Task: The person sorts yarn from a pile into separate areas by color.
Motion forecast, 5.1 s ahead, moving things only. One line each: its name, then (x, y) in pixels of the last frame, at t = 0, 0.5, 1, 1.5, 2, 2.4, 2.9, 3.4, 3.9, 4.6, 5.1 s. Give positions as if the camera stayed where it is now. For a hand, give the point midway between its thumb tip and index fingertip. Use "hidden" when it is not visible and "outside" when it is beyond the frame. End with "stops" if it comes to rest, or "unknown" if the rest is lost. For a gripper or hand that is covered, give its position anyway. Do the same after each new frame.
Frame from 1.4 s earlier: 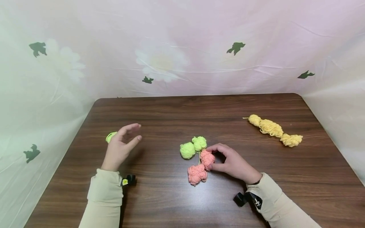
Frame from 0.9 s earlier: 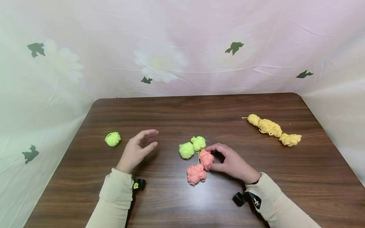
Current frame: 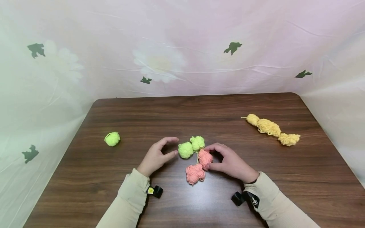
green yarn ball: (185, 150) (185, 150) (184, 151) (178, 146) (168, 141) (154, 134) (134, 130) (118, 129) (119, 131) (116, 133) (116, 134)
left hand: (180, 147) (188, 152) (187, 153) (181, 148) (171, 142) (156, 136) (135, 131) (118, 130) (118, 131) (114, 132) (117, 128)

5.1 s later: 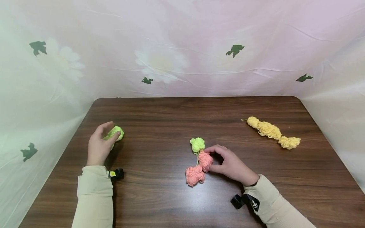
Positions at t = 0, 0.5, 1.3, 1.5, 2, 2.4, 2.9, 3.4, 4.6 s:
green yarn ball with loose strand: (197, 145) (197, 145) (197, 145) (197, 145) (197, 145) (197, 145) (197, 145) (198, 144) (173, 131)
left hand: (117, 127) (133, 127) (159, 136) (167, 139) (179, 144) (189, 145) (199, 145) (200, 146) (174, 133)

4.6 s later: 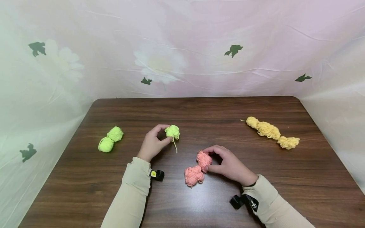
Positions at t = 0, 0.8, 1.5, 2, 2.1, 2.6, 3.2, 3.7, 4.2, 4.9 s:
green yarn ball with loose strand: (172, 132) (151, 124) (133, 121) (125, 124) (125, 125) (123, 127) stops
left hand: (173, 133) (152, 126) (131, 123) (123, 125) (123, 126) (122, 127) (127, 120) (159, 125) (184, 146) (198, 170)

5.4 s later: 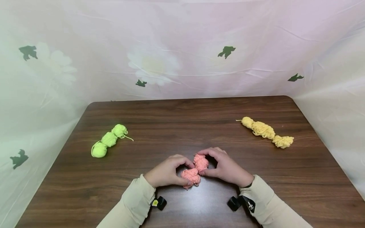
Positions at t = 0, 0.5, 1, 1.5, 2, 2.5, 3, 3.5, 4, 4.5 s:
pink yarn ball: (201, 163) (202, 163) (203, 156) (202, 143) (202, 134) (201, 129) stops
pink yarn bundle: (191, 177) (191, 177) (192, 175) (192, 175) (191, 174) (192, 174) (192, 169) (183, 147) (177, 133) (183, 130)
left hand: (195, 178) (195, 179) (196, 179) (196, 179) (196, 178) (196, 177) (197, 171) (185, 147) (180, 133) (184, 129)
right hand: (201, 165) (204, 164) (207, 157) (206, 144) (206, 134) (206, 128) stops

